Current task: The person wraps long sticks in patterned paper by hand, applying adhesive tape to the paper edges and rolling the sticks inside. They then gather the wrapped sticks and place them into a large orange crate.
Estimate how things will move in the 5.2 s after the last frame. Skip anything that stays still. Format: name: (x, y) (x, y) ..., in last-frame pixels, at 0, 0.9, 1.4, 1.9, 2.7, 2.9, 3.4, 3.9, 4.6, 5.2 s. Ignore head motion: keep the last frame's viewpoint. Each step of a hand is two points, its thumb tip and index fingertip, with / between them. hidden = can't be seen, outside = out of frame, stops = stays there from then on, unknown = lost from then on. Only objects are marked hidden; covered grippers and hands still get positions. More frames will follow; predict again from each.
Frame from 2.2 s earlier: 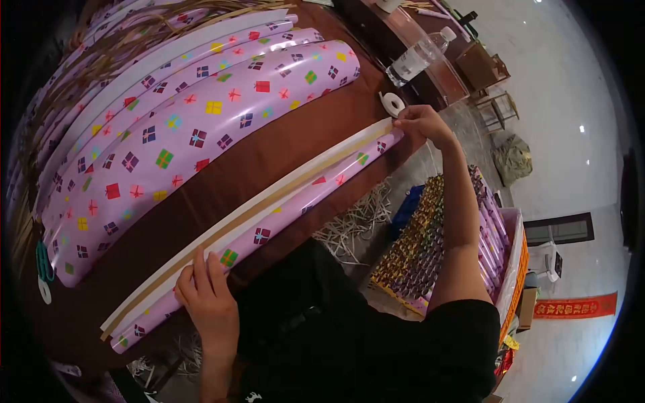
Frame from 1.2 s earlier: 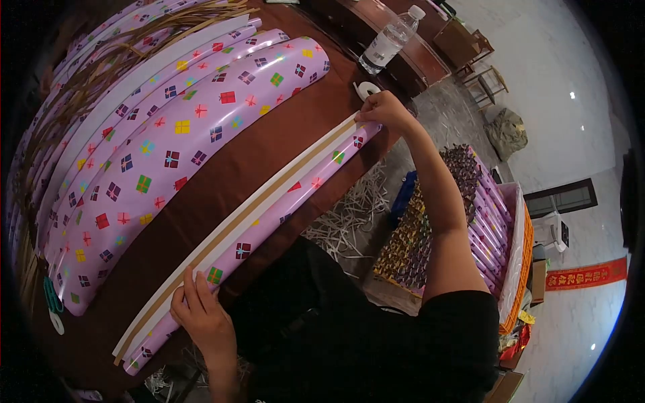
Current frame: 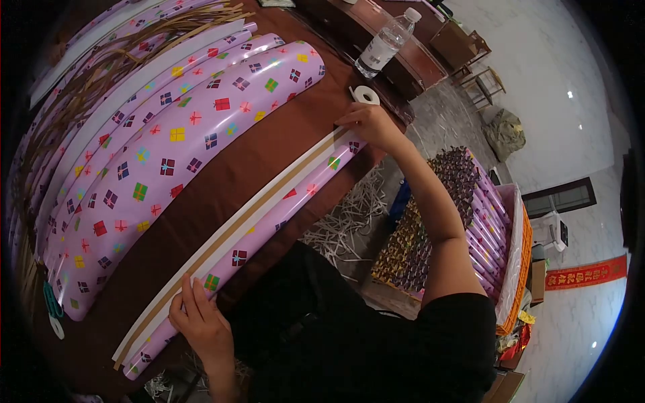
right hand: (350, 129)/(338, 123) (349, 125)/(345, 115) (340, 137)/(331, 130) (346, 138)/(333, 133) (353, 146)/(327, 137) (353, 144)/(328, 135) (351, 147)/(325, 138) (358, 130)/(345, 111) (360, 117)/(355, 112) (373, 115)/(361, 107)

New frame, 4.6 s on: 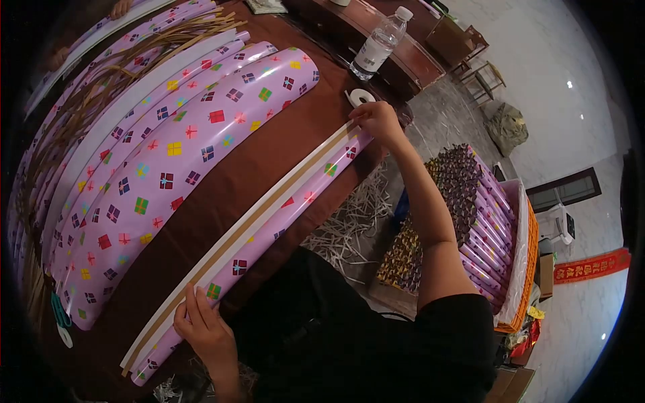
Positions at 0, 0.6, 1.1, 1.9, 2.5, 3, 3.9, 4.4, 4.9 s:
purple gift-patterned paper roll: (235, 269) (236, 270) (230, 271) (205, 297) (208, 303) (204, 308) (252, 262) (267, 248) (262, 247)
long thin brown strip: (225, 248) (225, 249) (212, 260) (187, 288) (189, 295) hidden hidden hidden hidden
right hand: (357, 121)/(351, 116) (369, 118)/(357, 110) (269, 192)/(250, 178) (262, 228)/(262, 221) (272, 241)/(255, 237) (282, 261)/(249, 261) (276, 259)/(255, 255) (385, 128)/(394, 131) (377, 130)/(375, 140)

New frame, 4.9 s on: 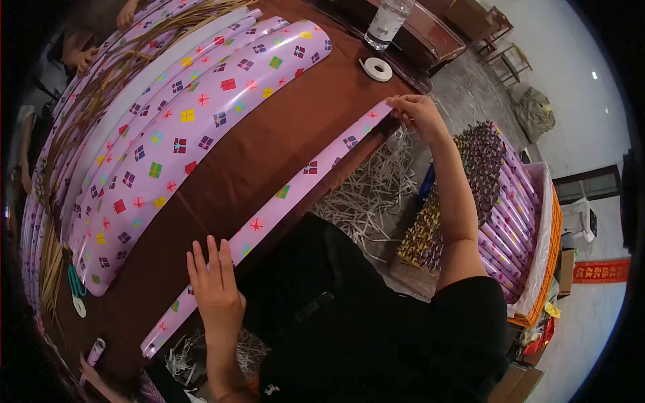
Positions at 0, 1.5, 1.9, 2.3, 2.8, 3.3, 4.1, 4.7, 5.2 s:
purple gift-patterned paper roll: (271, 209) (275, 205) (277, 204) (276, 205) (275, 206) (274, 207) (254, 229) (246, 235) (252, 229)
left hand: (215, 282)/(220, 241) (213, 284)/(221, 240) (213, 283)/(221, 241) (213, 286)/(220, 240) (213, 285)/(221, 240) (212, 285)/(220, 240) (230, 260)/(209, 234) (223, 256)/(203, 231) (226, 254)/(202, 231)
right hand: (391, 96)/(391, 106) (400, 108)/(411, 112) (392, 117)/(382, 110) (394, 121)/(384, 112) (389, 125)/(384, 115) (388, 123)/(376, 110) (385, 133)/(376, 112) (260, 284)/(224, 245) (333, 184)/(336, 136)

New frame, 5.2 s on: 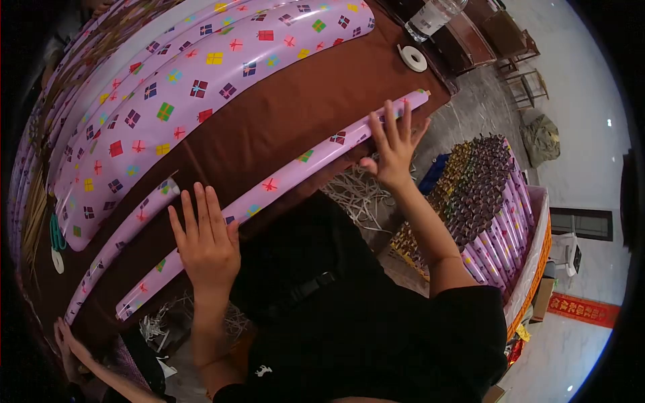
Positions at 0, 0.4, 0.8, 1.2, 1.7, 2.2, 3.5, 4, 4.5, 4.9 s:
purple gift-patterned paper roll: (264, 192) (259, 189) (255, 185) (263, 183) (260, 193) (238, 196) (259, 187) (256, 190) (252, 196) (250, 194)
purple gift-patterned paper roll: (109, 252) (109, 252) (109, 252) (109, 252) (109, 252) (109, 252) (109, 252) (109, 252) (192, 132) (178, 155)
left hand: (231, 217)/(207, 187) (228, 216)/(207, 186) (228, 215)/(207, 184) (228, 214)/(207, 184) (239, 209)/(198, 187) (163, 258)/(129, 251) (151, 264)/(127, 244) (151, 265)/(127, 245) (165, 261)/(144, 242) (155, 247)/(131, 227)
right hand: (357, 160)/(368, 113) (411, 113)/(435, 87) (296, 217)/(292, 164) (407, 120)/(426, 90) (295, 159)/(288, 140) (296, 153)/(288, 135) (239, 241)/(226, 190) (417, 97)/(422, 73) (305, 83)/(295, 58) (305, 100)/(303, 74)

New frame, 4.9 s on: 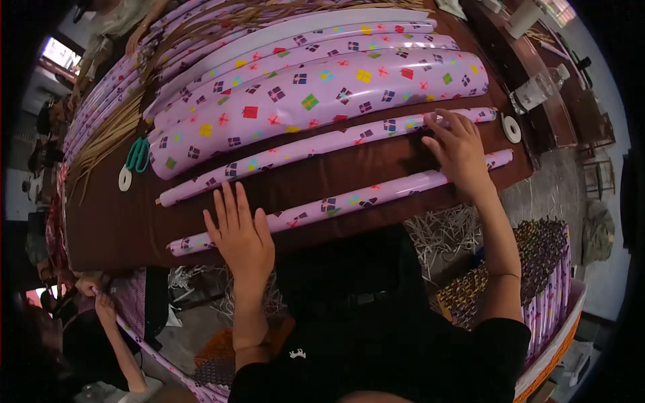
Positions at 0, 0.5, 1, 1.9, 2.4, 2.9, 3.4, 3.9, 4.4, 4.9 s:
purple gift-patterned paper roll: (336, 206) (336, 206) (336, 206) (336, 206) (336, 206) (336, 206) (335, 206) (332, 222) (300, 226) (295, 162)
purple gift-patterned paper roll: (321, 144) (316, 144) (331, 143) (331, 154) (318, 166) (318, 178) (316, 185) (317, 207) (293, 202) (317, 140)
left hand: (255, 210)/(238, 184) (247, 202)/(219, 179) (244, 202)/(223, 177) (244, 203)/(223, 176) (246, 207)/(224, 187) (252, 224)/(230, 209) (286, 240)/(251, 201) (278, 255)/(272, 215) (276, 235)/(287, 220) (361, 95)/(379, 81)
right hand: (427, 141)/(431, 119) (374, 148)/(381, 109) (373, 174)/(387, 121) (459, 137)/(453, 122) (462, 140)/(459, 131) (456, 146)/(455, 139) (449, 209)/(438, 152) (466, 235)/(461, 204) (428, 304)/(415, 285) (428, 302)/(418, 286)

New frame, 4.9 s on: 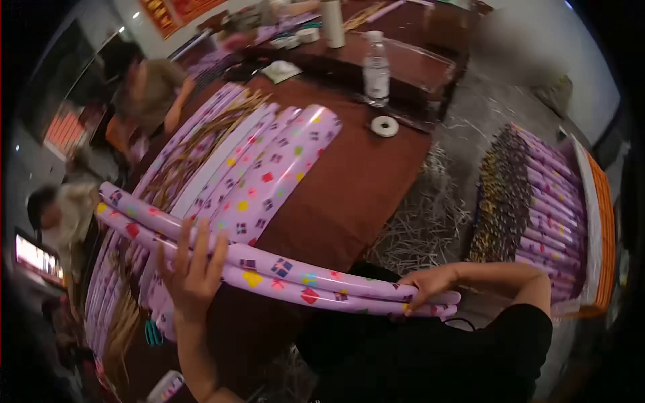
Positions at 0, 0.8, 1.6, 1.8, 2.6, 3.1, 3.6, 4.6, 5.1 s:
purple gift-patterned paper roll: (257, 283) (467, 173) (485, 201) (484, 213) (485, 261) (510, 270) (537, 267) (551, 263) (551, 260)
purple gift-patterned paper roll: (257, 261) (480, 175) (513, 199) (512, 209) (514, 253) (531, 260) (551, 254) stops
left hand: (216, 247)/(216, 233) (306, 264)/(315, 250) (382, 257)/(381, 217) (392, 209)/(390, 185) (431, 221)/(430, 218) (460, 230)/(460, 233) (448, 241)/(445, 229) (431, 257)/(431, 246) (431, 258)/(431, 247)
right hand: (405, 316)/(393, 310) (467, 186)/(460, 185) (456, 208)/(449, 198) (464, 208)/(460, 197) (476, 241)/(470, 239) (450, 264)/(471, 232) (513, 243)/(517, 231) (507, 264)/(526, 241) (502, 243)/(516, 221)

